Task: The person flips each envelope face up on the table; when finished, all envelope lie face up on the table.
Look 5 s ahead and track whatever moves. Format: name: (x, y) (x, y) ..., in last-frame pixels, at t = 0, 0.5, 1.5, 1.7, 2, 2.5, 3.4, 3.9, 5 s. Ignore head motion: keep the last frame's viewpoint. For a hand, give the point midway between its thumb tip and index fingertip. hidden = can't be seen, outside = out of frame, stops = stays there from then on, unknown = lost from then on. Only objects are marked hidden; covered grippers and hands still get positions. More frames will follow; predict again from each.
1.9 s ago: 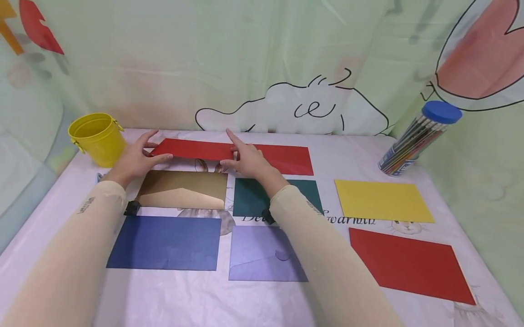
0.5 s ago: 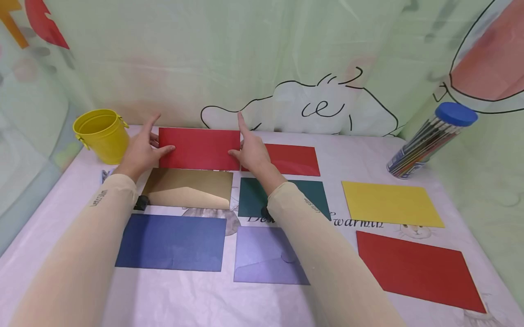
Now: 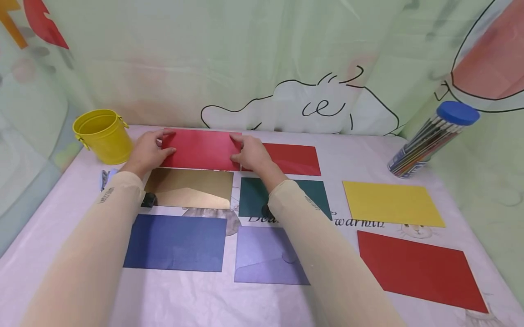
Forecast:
red envelope: (420, 269) (420, 269) (420, 269) (420, 269) (420, 269) (420, 269) (420, 273) (421, 273) (423, 251)
left hand: (187, 141) (188, 142) (274, 151) (310, 179) (365, 225) (394, 261) (388, 268) (392, 269) (384, 230)
right hand: (243, 146) (245, 154) (319, 184) (364, 207) (421, 248) (476, 281) (466, 281) (467, 280) (491, 240)

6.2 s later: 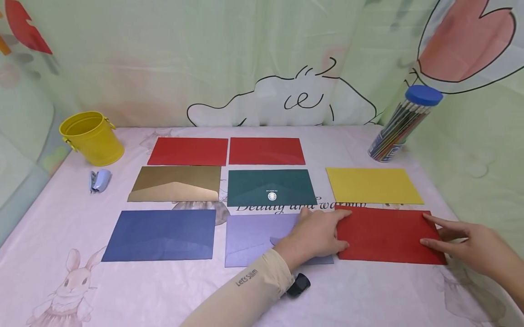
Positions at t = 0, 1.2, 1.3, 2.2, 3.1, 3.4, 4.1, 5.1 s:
yellow envelope: (373, 185) (373, 185) (373, 185) (373, 185) (374, 188) (375, 189) (377, 190) (388, 178)
left hand: (361, 227) (360, 232) (361, 232) (365, 191) (357, 188) (357, 189) (360, 189) (361, 169)
right hand: (438, 228) (431, 237) (431, 236) (420, 195) (415, 194) (415, 194) (415, 194) (426, 175)

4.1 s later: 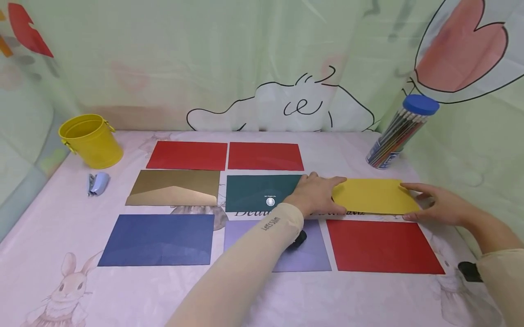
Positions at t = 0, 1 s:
yellow envelope: (375, 196) (386, 184)
left hand: (358, 195) (359, 175)
right hand: (412, 201) (423, 182)

